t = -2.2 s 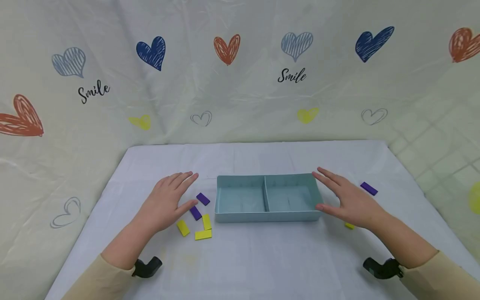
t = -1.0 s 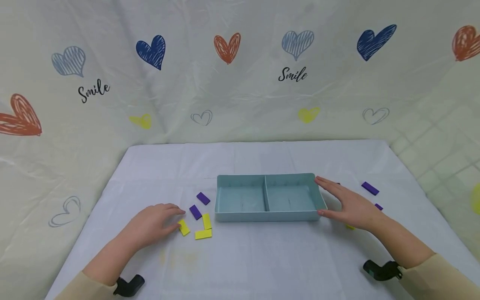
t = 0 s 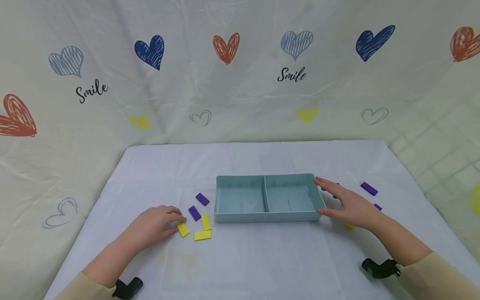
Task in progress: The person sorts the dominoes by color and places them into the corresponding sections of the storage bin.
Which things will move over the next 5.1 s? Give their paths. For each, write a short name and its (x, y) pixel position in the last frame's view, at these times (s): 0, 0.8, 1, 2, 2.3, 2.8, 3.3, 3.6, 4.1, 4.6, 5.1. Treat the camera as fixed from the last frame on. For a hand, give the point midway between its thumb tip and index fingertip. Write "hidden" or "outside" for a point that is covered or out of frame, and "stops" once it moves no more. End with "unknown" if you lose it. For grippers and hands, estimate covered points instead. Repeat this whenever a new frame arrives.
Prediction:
yellow domino: (182, 228) (184, 230) (185, 230) (182, 208) (187, 201) (209, 191) (237, 188) (247, 191) (253, 197) (255, 197) (258, 197)
left hand: (185, 228) (187, 230) (188, 231) (185, 215) (190, 208) (212, 197) (241, 193) (250, 196) (257, 198) (259, 199) (263, 199)

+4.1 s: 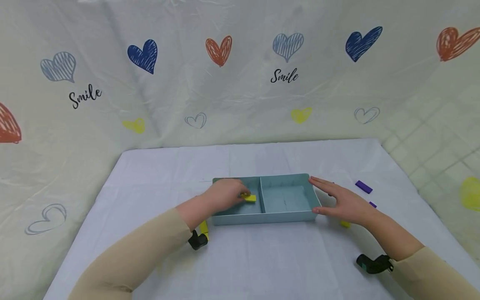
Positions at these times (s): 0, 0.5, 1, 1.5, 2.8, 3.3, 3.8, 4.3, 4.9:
left hand: (253, 199) (255, 199) (258, 200) (258, 200) (225, 194) (203, 201) (203, 221) (207, 226) (209, 229)

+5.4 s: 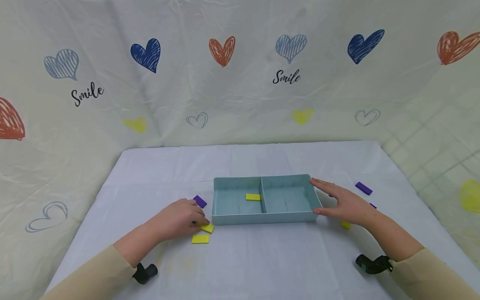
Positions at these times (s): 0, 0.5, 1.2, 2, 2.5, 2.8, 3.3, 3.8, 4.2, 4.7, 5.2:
yellow domino: (207, 227) (197, 222) (200, 205) (236, 194) (247, 200) (251, 204) (255, 202) (257, 200) (257, 200) (257, 197) (256, 196)
left hand: (211, 230) (200, 226) (203, 210) (240, 199) (251, 204) (255, 206) (259, 206) (261, 201) (259, 202) (260, 198) (256, 198)

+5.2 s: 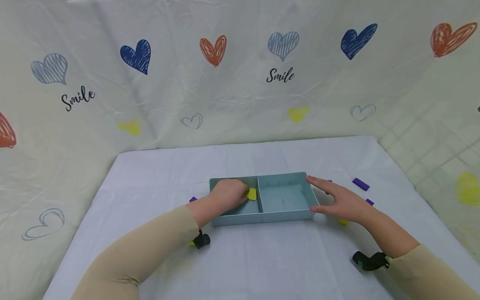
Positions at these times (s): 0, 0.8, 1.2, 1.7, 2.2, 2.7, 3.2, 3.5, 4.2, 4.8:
yellow domino: (192, 243) (192, 243) (192, 243) (192, 243) (192, 243) (192, 243) (194, 243) (194, 243) (186, 222) (220, 202)
left hand: (252, 199) (253, 194) (246, 193) (210, 205) (196, 225) (199, 242) (200, 246) (201, 244) (192, 225) (224, 204)

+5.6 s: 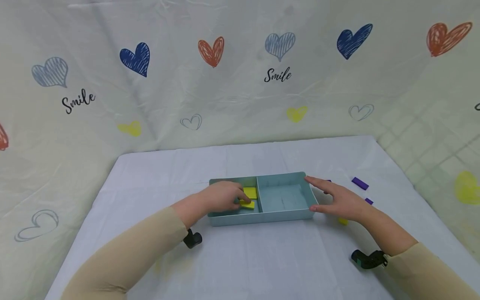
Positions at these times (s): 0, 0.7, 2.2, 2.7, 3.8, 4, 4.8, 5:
left hand: (251, 205) (255, 204) (246, 194) (217, 195) (194, 217) (194, 218) stops

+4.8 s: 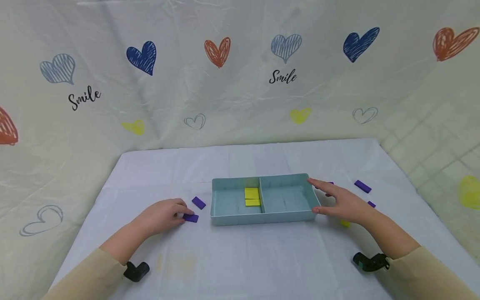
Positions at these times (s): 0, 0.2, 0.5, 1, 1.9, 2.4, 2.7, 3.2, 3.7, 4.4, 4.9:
purple domino: (191, 217) (191, 217) (188, 210) (193, 196) (268, 185) (290, 189) (293, 193) (289, 195) (291, 194) (294, 190) (293, 190)
left hand: (194, 220) (194, 220) (191, 214) (196, 201) (271, 190) (294, 194) (298, 196) (295, 196) (296, 196) (299, 190) (300, 187)

